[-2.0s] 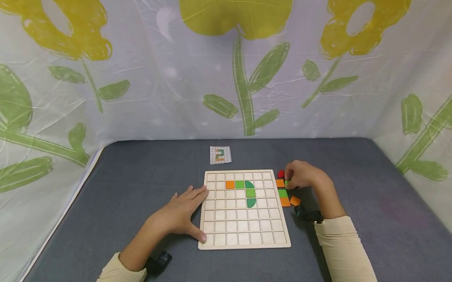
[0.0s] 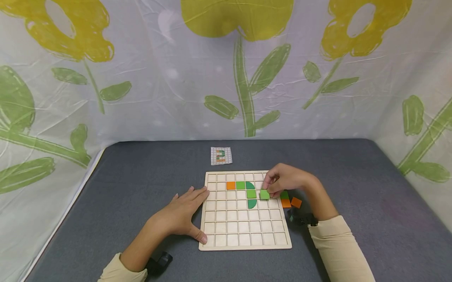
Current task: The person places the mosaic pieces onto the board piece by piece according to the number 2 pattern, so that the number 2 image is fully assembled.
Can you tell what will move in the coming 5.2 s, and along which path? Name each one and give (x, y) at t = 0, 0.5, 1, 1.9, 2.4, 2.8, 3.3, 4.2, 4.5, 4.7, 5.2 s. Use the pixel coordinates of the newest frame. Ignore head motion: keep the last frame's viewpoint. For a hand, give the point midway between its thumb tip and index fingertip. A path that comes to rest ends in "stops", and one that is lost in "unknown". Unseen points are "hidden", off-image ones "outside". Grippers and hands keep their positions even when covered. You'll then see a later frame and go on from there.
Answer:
light green square tile: (265, 194) (255, 197) (245, 196) (242, 205) stops
red quarter-circle tile: (282, 174) (282, 174) (282, 174) (282, 174) (282, 174) (284, 176) (283, 176) (270, 185) (264, 190) (258, 193) (243, 202)
right hand: (262, 191) (253, 192) (245, 193) (248, 187) (280, 176) (279, 177) (279, 179) (267, 188) (260, 193) (254, 196) (240, 205)

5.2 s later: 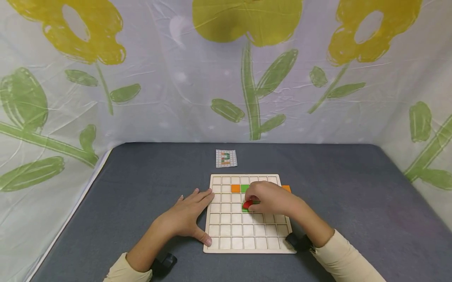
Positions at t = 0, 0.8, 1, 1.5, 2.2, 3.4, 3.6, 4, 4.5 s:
red quarter-circle tile: (248, 204) (235, 209) stops
light green square tile: (289, 199) (289, 199) (289, 199) (289, 199) (289, 199) (284, 201) (278, 204) (261, 212) (250, 217)
right hand: (244, 207) (238, 209) (237, 210) (247, 229) (286, 205) (279, 198) (274, 201) (261, 208) (250, 214)

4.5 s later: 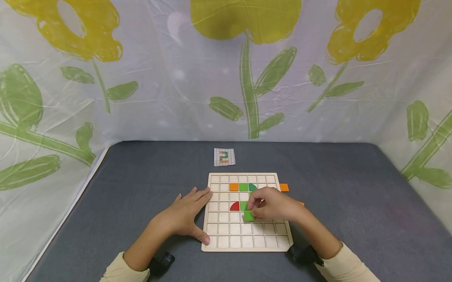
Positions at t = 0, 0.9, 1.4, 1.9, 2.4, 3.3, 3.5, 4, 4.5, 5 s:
light green square tile: (249, 215) (236, 216) stops
orange square tile: (284, 187) (284, 187) (284, 187) (284, 189) (284, 190) (289, 193) (286, 194) (273, 206) (258, 216) (243, 222)
right hand: (248, 212) (235, 214) (238, 211) (275, 184) (282, 190) (285, 190) (282, 192) (271, 202) (258, 212) (243, 218)

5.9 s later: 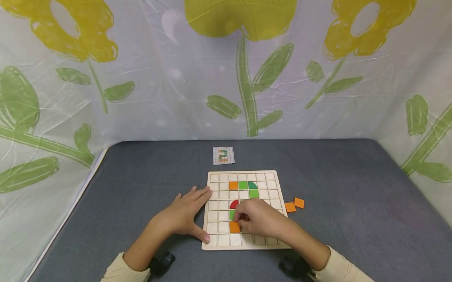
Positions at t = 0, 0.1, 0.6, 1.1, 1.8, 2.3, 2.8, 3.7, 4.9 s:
orange square tile: (290, 207) (290, 207) (290, 207) (289, 207) (291, 209) (284, 214) (266, 216) (251, 223) (246, 226)
right hand: (235, 224) (235, 227) (267, 220) (288, 207) (288, 205) (281, 210) (264, 213) (250, 218) (268, 210)

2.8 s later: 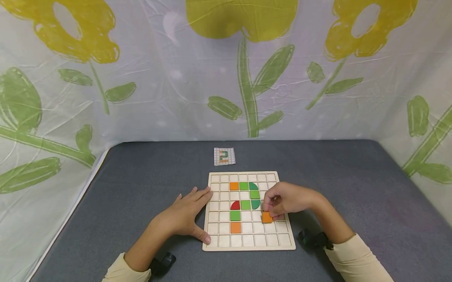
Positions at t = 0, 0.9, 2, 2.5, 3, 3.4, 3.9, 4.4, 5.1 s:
orange square tile: (267, 217) (252, 223) (247, 227) stops
orange square tile: (300, 203) (300, 203) hidden hidden (291, 203) (289, 201) (275, 208) (266, 217) (258, 227)
right hand: (265, 214) (251, 219) (269, 210) (294, 201) (288, 198) (284, 198) (272, 205) (263, 214) (255, 221)

